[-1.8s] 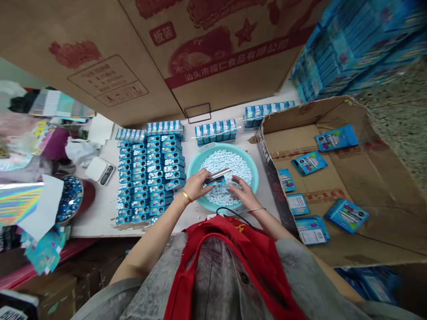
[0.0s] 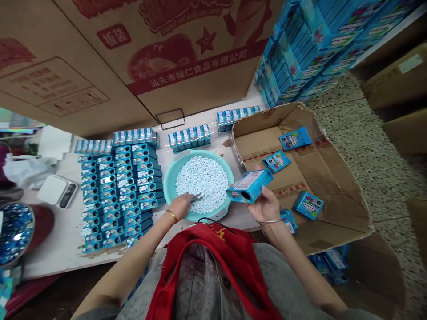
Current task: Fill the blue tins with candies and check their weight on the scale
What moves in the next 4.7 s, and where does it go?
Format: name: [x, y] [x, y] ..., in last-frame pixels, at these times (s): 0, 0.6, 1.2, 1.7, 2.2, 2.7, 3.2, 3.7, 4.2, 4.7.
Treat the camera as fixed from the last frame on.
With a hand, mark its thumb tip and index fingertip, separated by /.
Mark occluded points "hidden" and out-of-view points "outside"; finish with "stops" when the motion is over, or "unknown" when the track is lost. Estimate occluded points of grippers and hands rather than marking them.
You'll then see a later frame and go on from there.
metal scoop: [195, 196] [196, 194] [197, 192] [204, 189] [194, 175] [202, 197] [199, 191] [198, 180] [200, 188] [203, 195]
blue candy tin: [250, 186] [239, 210] [225, 189] [215, 192] [221, 185] [225, 178] [211, 186] [215, 186] [222, 176] [224, 176]
left hand: [190, 204]/[195, 200] [198, 199]/[206, 193] [187, 198]/[190, 191] [193, 199]/[196, 198] [185, 181]/[190, 178] [199, 203]/[204, 195] [187, 197]/[194, 192] [184, 187]/[189, 184] [198, 194]/[204, 191] [195, 201]/[198, 194]
right hand: [260, 183]/[248, 174] [244, 211]/[240, 200] [227, 197]/[229, 188] [218, 199]/[215, 191] [223, 192]/[225, 183] [224, 188]/[230, 177] [219, 193]/[214, 183] [220, 193]/[216, 182] [222, 185]/[227, 176] [223, 185]/[229, 175]

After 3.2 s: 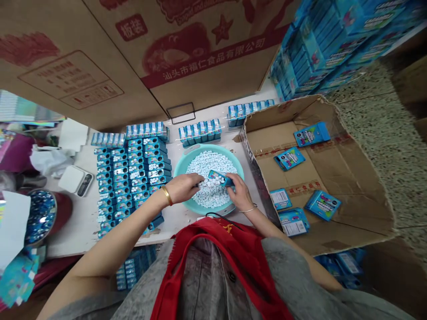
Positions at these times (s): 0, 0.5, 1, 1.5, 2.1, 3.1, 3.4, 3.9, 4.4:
metal scoop: [209, 183] [209, 172] [208, 181] [212, 188] hidden [210, 194] [214, 188] [213, 181] [220, 176]
blue candy tin: [220, 179] [225, 177] [229, 167] [231, 170] [222, 179] [228, 168] [230, 168] [221, 179] [218, 188]
left hand: [198, 188]/[204, 183] [194, 177]/[199, 175] [207, 187]/[212, 184] [205, 193]/[207, 186] [208, 185]/[214, 179] [210, 197]/[216, 190] [208, 195]/[211, 188] [201, 186]/[207, 182] [208, 196]/[212, 177]
right hand: [229, 186]/[224, 176] [229, 186]/[225, 175] [232, 178]/[238, 169] [233, 178]/[239, 169] [226, 186]/[222, 176] [231, 178]/[237, 168] [231, 178]/[237, 168] [228, 186]/[223, 175] [219, 192]/[217, 183]

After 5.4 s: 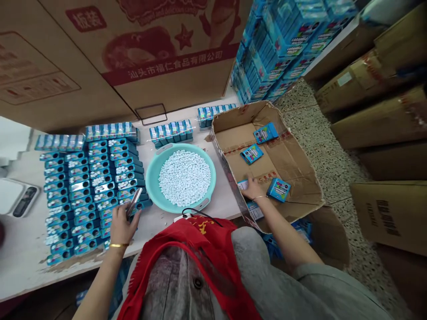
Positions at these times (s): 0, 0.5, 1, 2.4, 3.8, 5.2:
metal scoop: [135, 200] [181, 198] [170, 168] [186, 182] [186, 185] hidden
blue candy tin: [244, 188] [267, 173] [222, 193] [197, 181] [206, 171] [206, 167]
left hand: [140, 210]/[134, 202] [177, 202]/[177, 201] [165, 176]/[167, 173] [172, 188]/[181, 183] [178, 192]/[182, 185] [187, 196]/[195, 190]
right hand: [238, 190]/[247, 177] [285, 168]/[257, 165] [232, 186]/[220, 179] [204, 187]/[199, 177] [209, 179]/[211, 169] [206, 175]/[211, 167]

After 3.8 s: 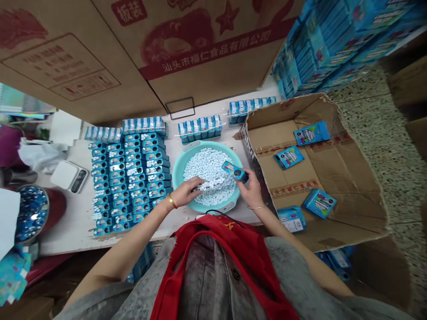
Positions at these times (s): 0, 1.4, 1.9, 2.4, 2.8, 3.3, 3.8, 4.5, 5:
metal scoop: [212, 185] hidden [212, 182] [218, 177] [207, 165] [211, 191] [212, 179] [199, 174] [171, 207]
blue candy tin: [235, 172] [235, 167] [227, 172] [221, 176] [232, 168] [233, 166] [222, 175] [213, 183] [176, 214]
left hand: [204, 192]/[208, 184] [210, 193]/[218, 188] [203, 189]/[207, 182] [207, 181]/[210, 180] [200, 172]/[204, 169] [210, 195]/[215, 188] [201, 185]/[206, 181] [201, 187]/[198, 177] [177, 223]/[171, 213]
right hand: [237, 180]/[240, 170] [233, 176]/[240, 168] [233, 180]/[232, 170] [228, 183]/[225, 173] [233, 176]/[236, 167] [234, 175]/[239, 167] [228, 183]/[225, 172] [215, 190]/[217, 181] [206, 212]/[203, 196]

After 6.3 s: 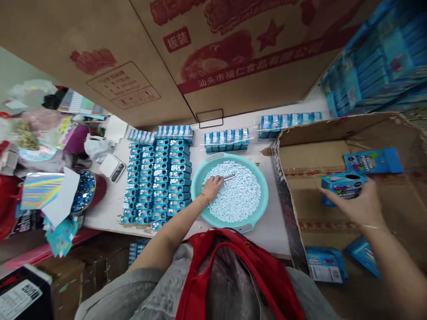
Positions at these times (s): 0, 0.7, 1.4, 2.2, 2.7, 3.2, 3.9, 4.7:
metal scoop: [228, 179] [236, 194] [236, 189] [232, 191] [229, 193] [225, 178] [234, 200] [226, 177]
blue candy tin: [301, 184] [266, 194] [240, 193] [243, 190] [245, 189] [244, 188] [253, 186] [252, 186]
left hand: [218, 186]/[224, 181] [221, 200]/[229, 193] [227, 197]/[233, 194] [227, 206]/[235, 202] [215, 197]/[223, 193] [212, 184]/[219, 180] [224, 203]/[229, 197] [216, 180]/[221, 178]

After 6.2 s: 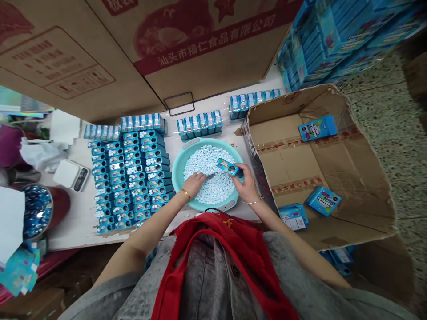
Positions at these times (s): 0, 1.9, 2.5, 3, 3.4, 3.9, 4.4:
metal scoop: [209, 176] [167, 211] [196, 188] [208, 168] [210, 174] [213, 183] [214, 187]
blue candy tin: [230, 168] hidden [159, 218] [159, 218] [159, 218] hidden hidden
blue candy tin: [293, 218] [300, 231] [285, 201] [272, 197] [252, 183] [245, 188] [233, 184]
left hand: [200, 182]/[207, 179] [165, 223]/[162, 215] [190, 194]/[191, 189] [201, 175]/[204, 171] [210, 194]/[217, 190] [204, 189]/[208, 182] [201, 193]/[205, 190]
right hand: [233, 176]/[235, 166] [291, 204]/[301, 197] [277, 186]/[283, 185] [284, 181]/[276, 173] [256, 183]/[247, 184] [251, 179]/[244, 181] [242, 173]/[237, 174]

